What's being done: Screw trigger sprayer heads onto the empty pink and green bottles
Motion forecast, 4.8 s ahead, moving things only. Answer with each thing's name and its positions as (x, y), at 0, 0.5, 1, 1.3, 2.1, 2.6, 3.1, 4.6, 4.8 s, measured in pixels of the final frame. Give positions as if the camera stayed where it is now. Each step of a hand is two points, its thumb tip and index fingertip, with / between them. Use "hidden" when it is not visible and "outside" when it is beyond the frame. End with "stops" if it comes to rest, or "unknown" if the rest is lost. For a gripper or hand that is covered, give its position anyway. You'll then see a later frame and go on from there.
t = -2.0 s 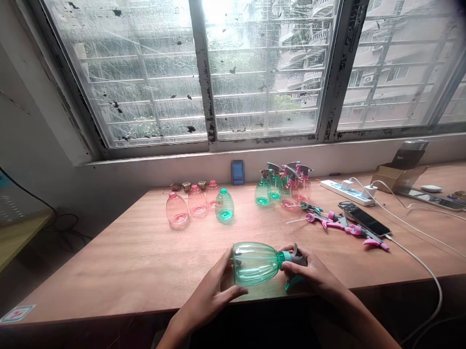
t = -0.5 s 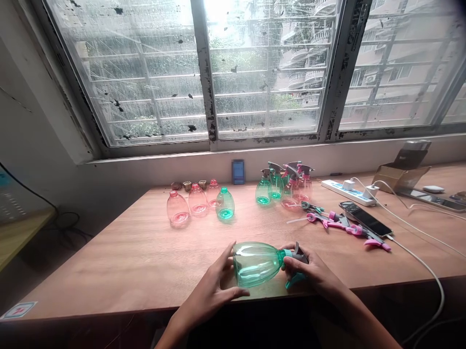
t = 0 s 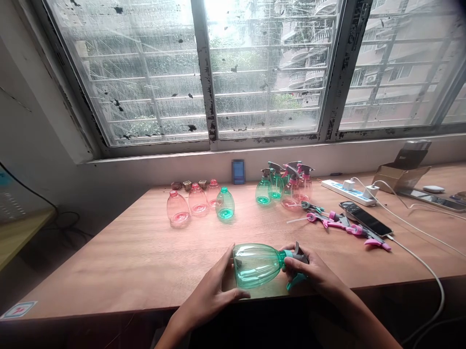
left hand: (243, 295)/(236, 242) (245, 301)/(234, 241) (244, 301)/(233, 240) (243, 295)/(235, 242) (244, 294)/(234, 238) (243, 292)/(234, 239) (240, 286)/(233, 239) (241, 289)/(236, 243) (241, 292)/(236, 243)

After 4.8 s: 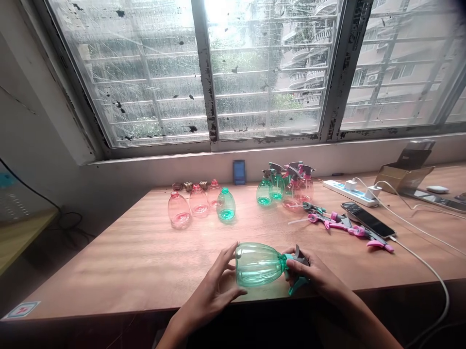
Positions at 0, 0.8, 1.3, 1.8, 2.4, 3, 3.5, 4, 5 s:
green spray bottle with trigger head: (265, 264) (264, 268) (263, 265) (268, 254) (278, 195) (277, 199) stops
green plastic bottle: (226, 206) (226, 206) (226, 206) (226, 206) (226, 206) (226, 206) (229, 209) (217, 245) (242, 254)
left hand: (243, 293)/(237, 244) (247, 299)/(241, 248) (249, 293)/(243, 251) (248, 290)/(240, 243) (247, 290)/(250, 258) (241, 272)/(249, 242) (239, 203)/(239, 195) (225, 239)/(214, 226) (247, 271)/(240, 236)
right hand: (287, 260)/(283, 260) (288, 260)/(280, 258) (291, 241)/(284, 254) (300, 237)/(294, 241) (279, 175)/(283, 176) (295, 178)/(302, 167) (310, 205)/(314, 204) unknown

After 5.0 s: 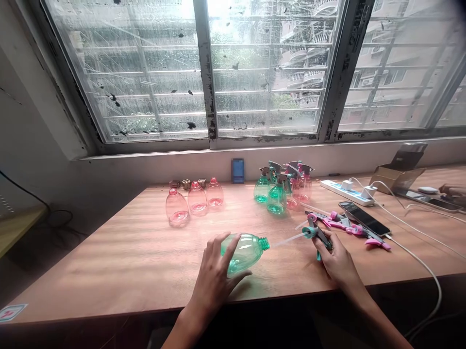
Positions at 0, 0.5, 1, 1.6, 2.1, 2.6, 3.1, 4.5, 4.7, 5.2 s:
green plastic bottle: (244, 252) (246, 253) (243, 251) (246, 252) (251, 256) (253, 258) (256, 258) stops
teal and grey trigger sprayer head: hidden (312, 237) (317, 239) (316, 240) (290, 256) (295, 259) (298, 259) stops
left hand: (248, 269)/(242, 234) (247, 271)/(245, 237) (244, 265)/(239, 233) (246, 268)/(242, 234) (247, 272)/(247, 240) (236, 254)/(230, 233) (246, 273)/(239, 237) (249, 282)/(232, 233) (250, 282)/(234, 236) (249, 286)/(235, 237)

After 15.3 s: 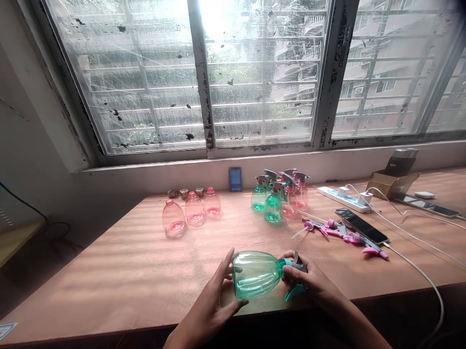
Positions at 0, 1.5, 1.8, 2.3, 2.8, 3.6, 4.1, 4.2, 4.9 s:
left hand: (243, 304)/(231, 251) (238, 296)/(233, 252) (243, 303)/(230, 249) (243, 304)/(229, 250) (245, 303)/(229, 250) (244, 301)/(233, 250) stops

